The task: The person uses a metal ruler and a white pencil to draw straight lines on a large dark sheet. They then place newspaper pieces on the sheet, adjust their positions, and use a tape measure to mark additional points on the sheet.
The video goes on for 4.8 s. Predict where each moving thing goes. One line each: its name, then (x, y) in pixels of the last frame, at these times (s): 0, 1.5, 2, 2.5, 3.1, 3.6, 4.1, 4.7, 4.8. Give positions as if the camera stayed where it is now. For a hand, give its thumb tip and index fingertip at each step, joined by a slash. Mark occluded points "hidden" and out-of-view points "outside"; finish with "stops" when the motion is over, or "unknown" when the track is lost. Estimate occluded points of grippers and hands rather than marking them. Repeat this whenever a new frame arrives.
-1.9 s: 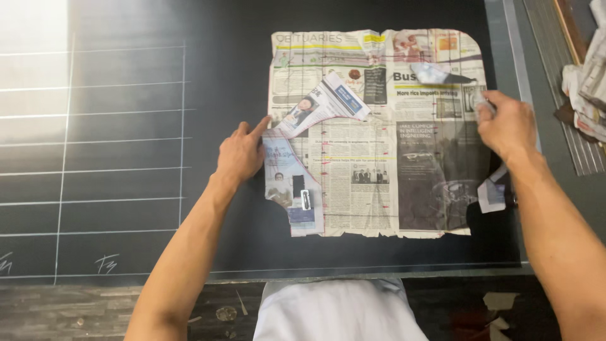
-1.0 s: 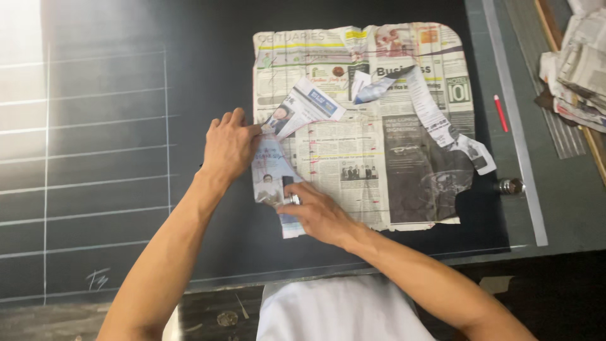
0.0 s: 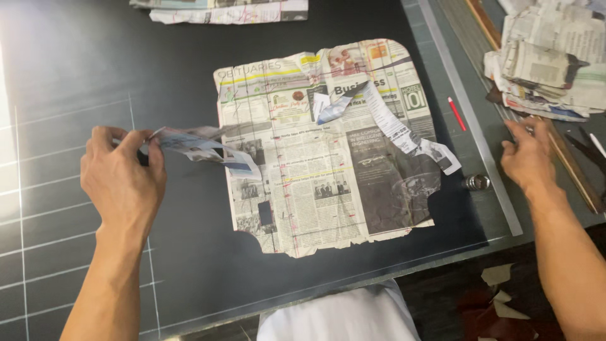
large newspaper pattern sheet: (327, 150) (327, 150) (327, 150) (327, 150) (327, 150) (327, 150) (327, 150) (313, 154) (307, 149)
V-shaped bluish newspaper cutout: (197, 147) (410, 40) outside outside outside outside hidden hidden hidden
narrow curved newspaper strip: (383, 116) (468, 87) outside hidden hidden hidden hidden hidden hidden
black tape measure: (143, 157) (445, 95) outside hidden hidden (573, 233) (365, 269) (336, 273) (331, 273)
white pencil: (597, 144) (597, 144) (597, 144) (597, 144) (597, 144) (597, 144) (597, 144) outside outside
left hand: (152, 145)/(147, 141) (451, 103)/(452, 91) outside outside outside (588, 223)/(566, 194) (375, 262)/(368, 236) (337, 237)/(320, 199) (333, 231)/(315, 194)
right hand: (511, 147)/(507, 129) (479, 93)/(485, 50) outside outside outside outside (455, 209)/(448, 191) outside outside

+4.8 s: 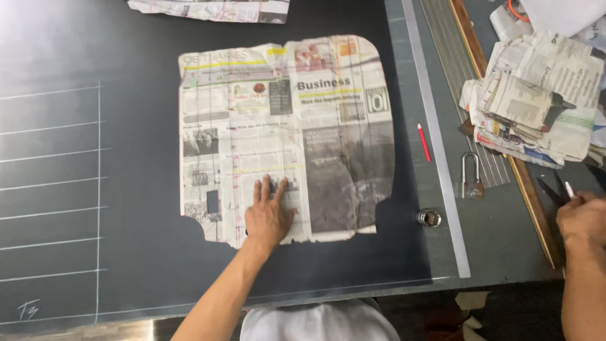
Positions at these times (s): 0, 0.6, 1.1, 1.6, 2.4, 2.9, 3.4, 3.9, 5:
large newspaper pattern sheet: (287, 140) (278, 134) (283, 188) stops
black tape measure: (279, 239) (256, 239) outside (57, 339) (77, 324) (73, 324) (67, 325) (66, 327) (64, 330)
white pencil: (569, 190) (507, 226) (212, 322) (245, 291) (252, 285) (251, 305) (240, 309) (237, 308) (265, 303)
left hand: (295, 211)/(283, 176) (277, 234)/(257, 204) outside/(169, 298) (72, 336)/(69, 330) (86, 326)/(80, 326) (82, 326)/(78, 326) (82, 326)/(82, 322) (84, 327)/(80, 324) (88, 326)/(87, 322)
right hand: (575, 195)/(574, 195) (494, 235)/(506, 225) (201, 330)/(198, 323) (235, 285)/(237, 281) (253, 292)/(255, 275) (243, 297)/(244, 295) (235, 305)/(235, 297) (231, 304)/(234, 297) (260, 297)/(261, 291)

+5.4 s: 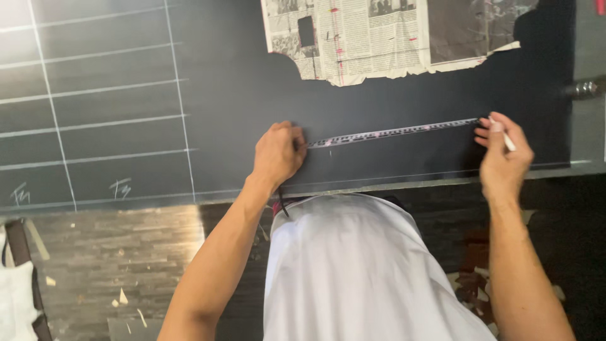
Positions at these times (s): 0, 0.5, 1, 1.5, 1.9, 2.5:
black tape measure: (297, 145) (308, 144) (310, 140) (306, 136) stops
white pencil: (504, 135) (526, 139) (535, 137) (527, 138) stops
left hand: (300, 144)/(299, 146) (310, 145)/(308, 144) (312, 142)/(310, 142) (315, 139)/(313, 136) (315, 137)/(313, 133) (316, 134)/(314, 131)
right hand: (497, 123)/(491, 114) (519, 128)/(510, 119) (523, 128)/(515, 119) (510, 135)/(507, 129) stops

